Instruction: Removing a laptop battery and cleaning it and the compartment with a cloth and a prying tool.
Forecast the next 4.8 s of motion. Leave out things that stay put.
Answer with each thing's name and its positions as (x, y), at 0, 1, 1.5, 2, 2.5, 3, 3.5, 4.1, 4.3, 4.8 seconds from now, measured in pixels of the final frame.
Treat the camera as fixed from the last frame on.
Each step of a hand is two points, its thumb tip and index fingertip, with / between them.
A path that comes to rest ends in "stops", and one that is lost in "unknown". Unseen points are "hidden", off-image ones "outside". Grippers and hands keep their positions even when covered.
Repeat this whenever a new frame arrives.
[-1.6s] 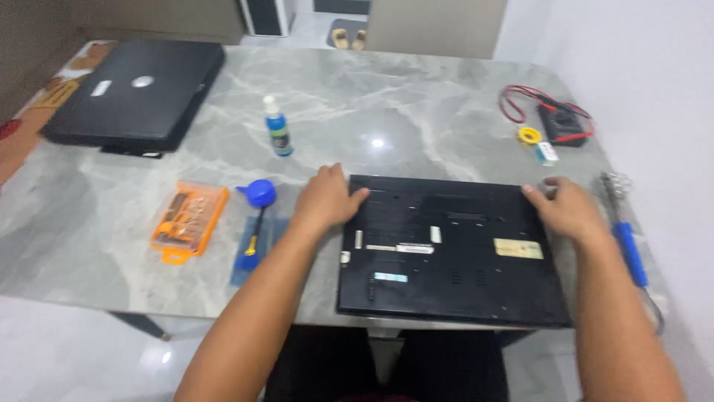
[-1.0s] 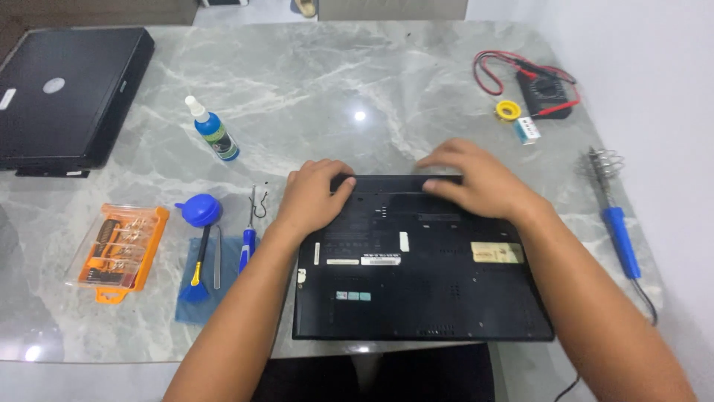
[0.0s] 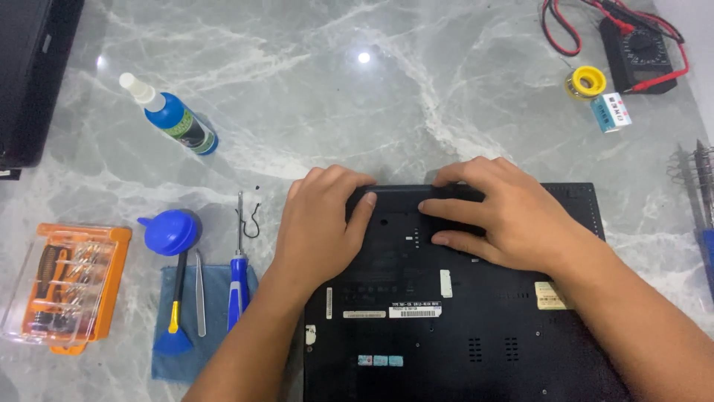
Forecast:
black laptop with stickers on its underside: (457, 297) (466, 309) (465, 310) (466, 308) (466, 313) (462, 311) (464, 339) (470, 271) (474, 268) (487, 276)
long black laptop battery with yellow label: (399, 197) (395, 200) (388, 204) (388, 203) (397, 207) (480, 340) (480, 340) (480, 340) (480, 340) (477, 346)
left hand: (370, 196)/(371, 184) (374, 198)/(372, 182) (374, 211)/(375, 177) (373, 219)/(378, 185) (377, 218)/(382, 196) (386, 233)/(369, 207) (371, 342)/(332, 305) (430, 380)/(432, 353) (423, 370)/(457, 335) (401, 374)/(442, 333)
right hand: (432, 232)/(425, 210) (422, 227)/(413, 215) (410, 226)/(410, 219) (412, 219)/(417, 216) (413, 221)/(414, 209) outside (518, 376)/(538, 318) (509, 189)/(502, 166) (497, 193)/(500, 179) (543, 383)/(544, 359)

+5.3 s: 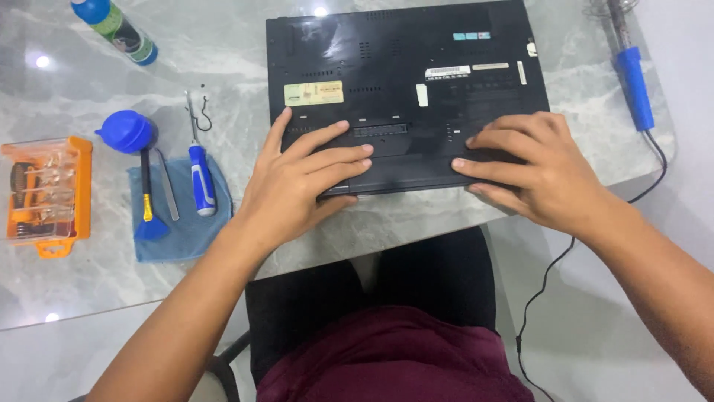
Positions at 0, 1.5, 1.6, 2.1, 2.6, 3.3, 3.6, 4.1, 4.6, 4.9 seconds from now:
long black laptop battery with yellow label: (413, 175) (413, 180) (416, 181) (466, 169) (466, 169) (466, 169) (466, 169) (491, 166) (498, 165) (498, 166)
left hand: (356, 199)/(369, 164) (367, 194)/(365, 155) (366, 193)/(364, 154) (367, 192)/(361, 156) (399, 196)/(409, 148) (429, 196)/(464, 166) (434, 195)/(461, 169) (460, 195)/(465, 169) (453, 199)/(465, 170) (450, 200)/(468, 168)
right hand: (469, 186)/(455, 166) (442, 189)/(451, 159) (441, 189)/(453, 159) (495, 157)/(499, 140) (565, 149)/(575, 140) (559, 157)/(573, 158) (562, 161)/(568, 144) (468, 201)/(519, 150) (466, 191)/(525, 149) (468, 190)/(523, 150)

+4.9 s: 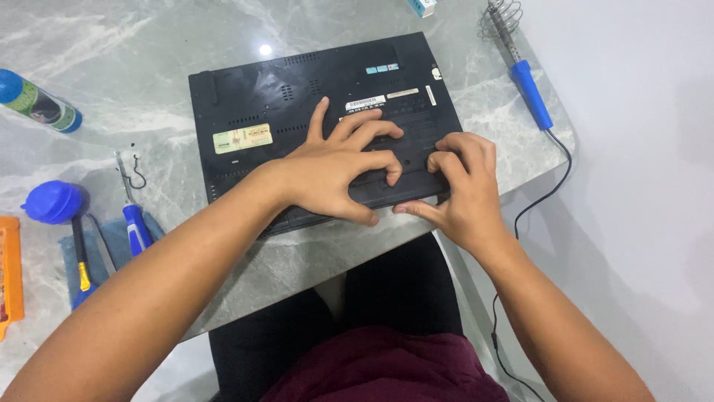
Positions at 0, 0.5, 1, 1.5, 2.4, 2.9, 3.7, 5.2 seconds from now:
long black laptop battery with yellow label: (388, 195) (371, 198) (339, 203) (342, 201) (346, 206) (341, 206) (338, 207) (359, 230)
left hand: (376, 224)/(388, 193) (375, 207)/(391, 157) (310, 236)/(295, 199) (325, 228)/(299, 198) (331, 222)/(312, 191) (341, 221)/(310, 188) (342, 221)/(317, 189) (354, 238)/(332, 212)
right hand: (393, 212)/(433, 169) (381, 219)/(403, 175) (404, 204)/(393, 181) (399, 201)/(394, 181) (385, 207)/(390, 177) (385, 204)/(390, 184) (384, 206)/(394, 174) (393, 218)/(416, 201)

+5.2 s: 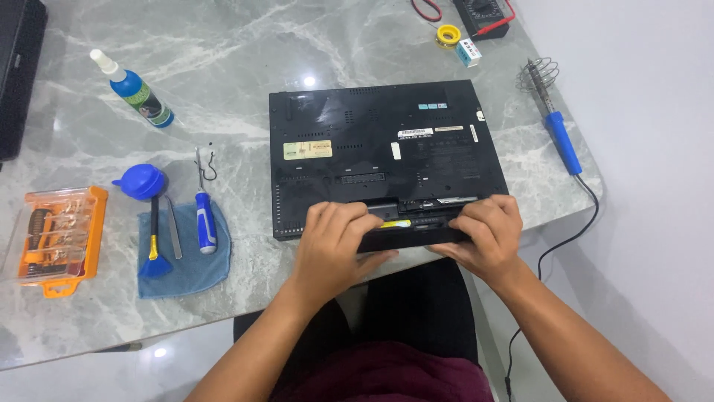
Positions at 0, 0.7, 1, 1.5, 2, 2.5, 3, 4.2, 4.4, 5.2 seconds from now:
long black laptop battery with yellow label: (411, 231) (386, 218) (383, 228) (371, 188) (308, 176) (280, 172) (119, 176) (4, 231) (26, 224) (110, 196)
blue cleaning cloth: (184, 252) (184, 252) (184, 252) (184, 252) (184, 252) (184, 252) (184, 252) (184, 252) (184, 252) (206, 214)
blue and silver screwdriver: (205, 213) (205, 213) (205, 213) (205, 213) (205, 213) (205, 213) (205, 213) (105, 240) (105, 242) (104, 250)
left hand: (393, 247)/(380, 220) (350, 248)/(317, 256) (348, 264)/(294, 181) (335, 230)/(294, 199) (292, 221)/(253, 202) (271, 224)/(233, 209) (143, 230)/(101, 231) (55, 277)/(8, 300) (69, 275)/(22, 288) (140, 227)/(91, 241)
right hand: (427, 236)/(451, 223) (426, 214)/(440, 179) (453, 194)/(468, 205) (445, 188)/(502, 114) (497, 143)/(469, 183) (398, 231)/(390, 178) (219, 243)/(200, 238) (83, 285)/(80, 273) (135, 239)/(125, 220) (185, 170)/(196, 176)

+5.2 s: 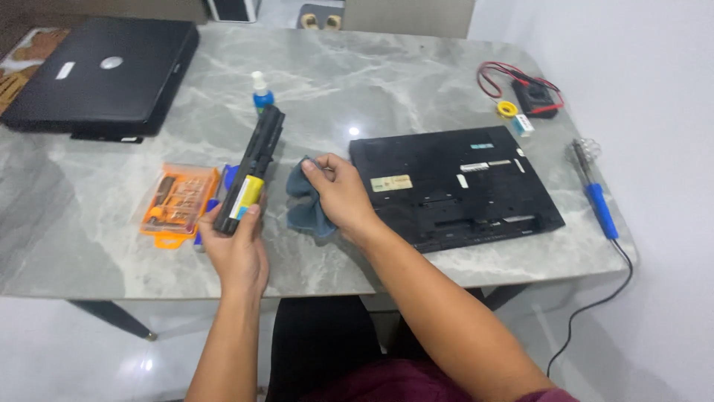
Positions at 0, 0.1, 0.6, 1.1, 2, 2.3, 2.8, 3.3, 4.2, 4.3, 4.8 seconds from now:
long black laptop battery with yellow label: (249, 171) (253, 170) (366, 156) (463, 182) (450, 210) (437, 215) (447, 208) (453, 197) (449, 193) (456, 195) (471, 222)
blue cleaning cloth: (309, 201) (313, 199) (428, 169) (496, 181) (535, 164) (487, 198) (512, 186) (487, 172) (490, 180) (489, 181) (506, 196)
left hand: (262, 199)/(223, 202) (264, 201)/(224, 203) (361, 200)/(328, 184) (456, 220)/(437, 183) (430, 240)/(416, 205) (425, 239)/(412, 204) (431, 236)/(417, 203) (429, 237)/(415, 207) (426, 231)/(408, 215) (433, 235)/(418, 222) (447, 265)/(445, 238)
right hand: (304, 164)/(306, 172) (327, 158)/(320, 168) (477, 155)/(453, 149) (466, 216)/(462, 217) (508, 185)/(504, 177) (461, 218)/(457, 211) (485, 203)/(477, 197) (519, 165)/(508, 157) (500, 167)/(505, 165) (500, 169)/(517, 162) (537, 178)/(509, 179)

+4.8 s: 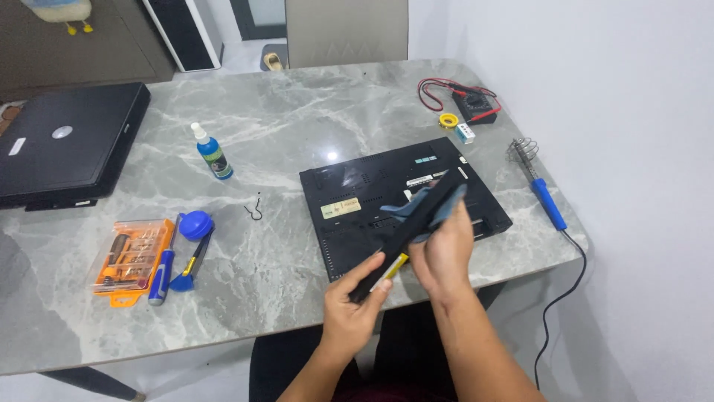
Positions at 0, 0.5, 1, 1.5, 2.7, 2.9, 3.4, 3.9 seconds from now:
long black laptop battery with yellow label: (404, 238) (405, 229) (372, 118) (366, 125) (368, 123) (372, 127) (363, 127) (354, 127)
blue cleaning cloth: (430, 209) (453, 194) (387, 133) (365, 137) (378, 170) (381, 163) (387, 152) (371, 171)
left hand: (388, 283)/(382, 257) (385, 272)/(380, 243) (354, 150)/(349, 131) (354, 163)/(345, 150) (351, 166)/(346, 155) (354, 167)/(349, 158) (345, 161)/(344, 154) (315, 151)/(333, 143)
right hand: (456, 187)/(432, 191) (446, 168)/(425, 157) (403, 113)/(398, 107) (373, 132)/(359, 130) (376, 152)/(376, 158) (385, 135)/(378, 157) (386, 129)/(370, 138) (377, 150)/(370, 147)

